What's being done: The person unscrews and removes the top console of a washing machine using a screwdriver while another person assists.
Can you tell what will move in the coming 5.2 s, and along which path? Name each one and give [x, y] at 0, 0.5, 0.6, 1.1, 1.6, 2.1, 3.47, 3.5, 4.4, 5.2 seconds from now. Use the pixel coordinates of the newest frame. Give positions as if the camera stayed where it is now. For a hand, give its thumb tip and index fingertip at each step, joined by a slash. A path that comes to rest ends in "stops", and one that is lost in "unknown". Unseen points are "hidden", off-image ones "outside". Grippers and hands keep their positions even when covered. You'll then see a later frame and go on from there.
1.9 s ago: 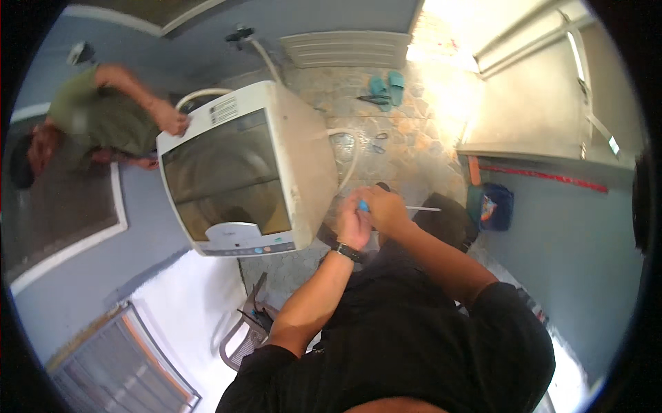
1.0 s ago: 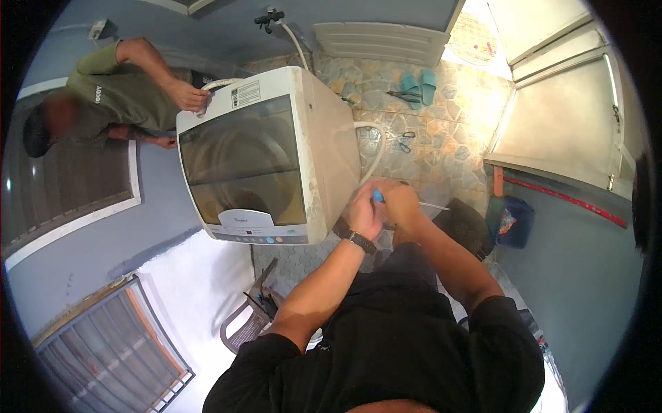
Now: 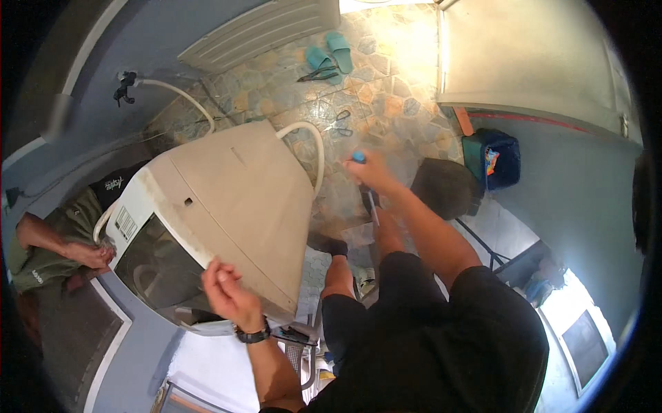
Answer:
blue and black screwdriver: [368, 190] [327, 96] [314, 84] [298, 66] [325, 93] [410, 208] [304, 309] [302, 314] [263, 359] [224, 374]
white washing machine top panel with lid: [160, 263] [160, 263] [160, 263] [160, 263] [160, 263] [160, 263] [179, 270] [178, 274] [114, 277] [82, 258]
left hand: [224, 268]/[219, 254] [209, 260]/[188, 249] [207, 260]/[187, 251] [202, 242]/[185, 232] [210, 278]/[196, 266] [208, 256]/[197, 245] [182, 326]/[178, 310] [180, 330]/[175, 313] [113, 364]/[111, 348] [89, 379]/[83, 366]
right hand: [347, 164]/[349, 166] [316, 94]/[320, 96] [306, 84]/[312, 84] [291, 68]/[298, 68] [314, 92]/[321, 92] [396, 189]/[401, 184] [281, 317]/[286, 291] [279, 322]/[284, 297] [199, 384]/[196, 375] [114, 402]/[106, 395]

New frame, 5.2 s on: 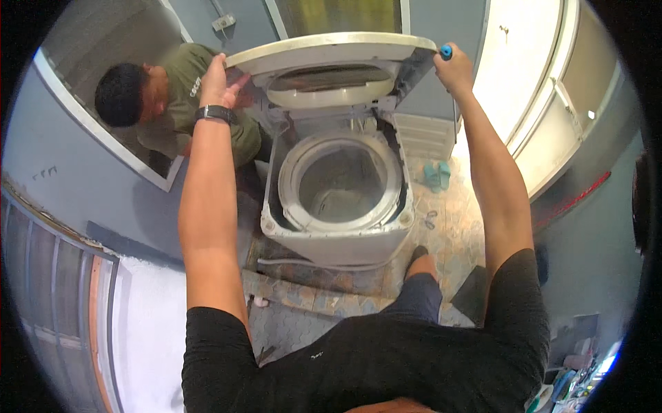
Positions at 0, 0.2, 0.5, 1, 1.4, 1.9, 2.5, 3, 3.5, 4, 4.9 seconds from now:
blue and black screwdriver: [453, 97] [450, 79] [454, 72] [430, 56] [433, 70] [434, 72] [439, 71] [437, 76] [428, 71] [423, 68] [438, 211]
white washing machine top panel with lid: [331, 77] [326, 73] [336, 69] [333, 55] [319, 71] [321, 71] [324, 69] [321, 71] [320, 67] stops
left hand: [222, 57]/[229, 60] [224, 55]/[229, 55] [238, 58]/[218, 47] [168, 135]/[133, 80] [181, 205]/[160, 157] [186, 217]/[172, 181] [162, 244]/[154, 214] [162, 240]/[158, 213] [274, 223]/[266, 213] [276, 221]/[269, 211] [279, 222]/[275, 213]
right hand: [431, 53]/[439, 54] [428, 42]/[436, 41] [429, 36]/[436, 36] [413, 31]/[420, 32] [407, 36]/[418, 37] [408, 40]/[418, 40] [412, 37]/[420, 37] [411, 42]/[420, 42] [402, 38]/[409, 35] [400, 34]/[405, 32] [427, 195]/[428, 197]

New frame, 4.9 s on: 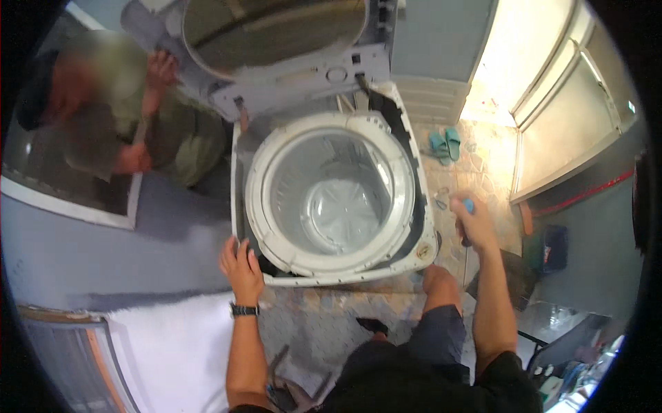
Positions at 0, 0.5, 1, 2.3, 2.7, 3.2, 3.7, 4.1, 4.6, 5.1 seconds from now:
blue and black screwdriver: [467, 227] [437, 236] [442, 236] [455, 268] [398, 168] [391, 92] [225, 89] [159, 102] [165, 86] [166, 80]
left hand: [253, 253]/[246, 241] [272, 248]/[265, 239] [271, 250]/[266, 242] [271, 249]/[266, 241] [269, 252]/[262, 240] [188, 74]/[189, 73] [130, 43]/[126, 44] [161, 45]/[165, 38] [169, 40]/[177, 37] [172, 31]/[180, 26]
right hand: [452, 204]/[452, 204] [416, 237]/[419, 216] [421, 236]/[426, 214] [467, 278]/[463, 255] [434, 192]/[410, 174] [429, 115]/[407, 107] [235, 121]/[246, 105] [153, 131]/[174, 117] [154, 112]/[178, 100] [156, 108]/[176, 97]

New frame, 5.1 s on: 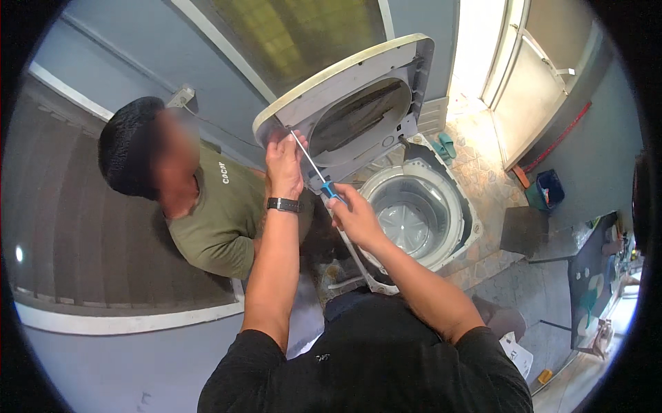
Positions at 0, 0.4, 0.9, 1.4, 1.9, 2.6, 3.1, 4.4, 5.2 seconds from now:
left hand: [291, 136]/[283, 128] [293, 137]/[286, 127] [290, 136]/[280, 125] [282, 129]/[268, 96] [283, 131]/[276, 98] [286, 133]/[277, 98] [286, 134]/[280, 100] [283, 134]/[277, 100] [270, 146]/[266, 138]

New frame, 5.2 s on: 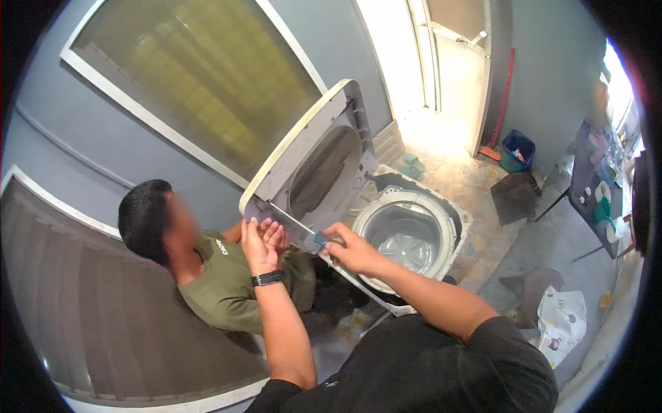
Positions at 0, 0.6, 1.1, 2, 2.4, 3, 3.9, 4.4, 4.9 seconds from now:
blue and black screwdriver: [311, 231] [309, 237] [308, 237] [308, 229] [308, 226] [307, 222] [307, 222] [351, 202] [372, 171]
left hand: [256, 218]/[250, 214] [265, 203]/[245, 218] [267, 200]/[245, 213] [266, 200]/[247, 211] [266, 198]/[247, 208] [261, 196]/[247, 204] [267, 191]/[248, 206] [258, 198]/[242, 218] [256, 205]/[245, 220]
right hand: [326, 247]/[323, 237] [326, 258]/[325, 236] [327, 252]/[325, 233] [327, 244]/[325, 225] [320, 241]/[327, 227] [318, 228]/[318, 236] [319, 238]/[320, 233] [368, 217]/[366, 212] [390, 179]/[388, 179]

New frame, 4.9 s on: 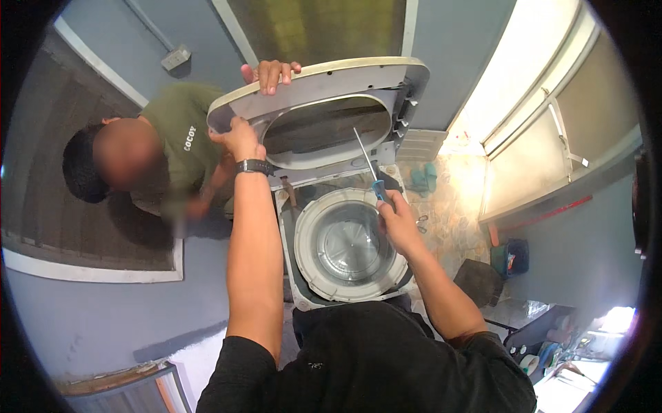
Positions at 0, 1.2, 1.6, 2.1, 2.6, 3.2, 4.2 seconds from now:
blue and black screwdriver: [375, 179] [393, 144] [388, 147] [394, 145] stops
white washing machine top panel with lid: [323, 122] [344, 114] [340, 115] [337, 113] [342, 113] [341, 117] [335, 121]
left hand: [243, 116]/[226, 122] [367, 88]/[374, 59] [368, 90]/[373, 61] [364, 89]/[368, 61] [387, 80]/[360, 67] [386, 78]/[360, 70] [390, 75]/[366, 66]
right hand: [383, 203]/[383, 201] [397, 169]/[392, 164] [391, 170]/[391, 162] [409, 157]/[389, 157] [411, 155]/[402, 149] [407, 163]/[407, 151] [411, 160]/[405, 155]

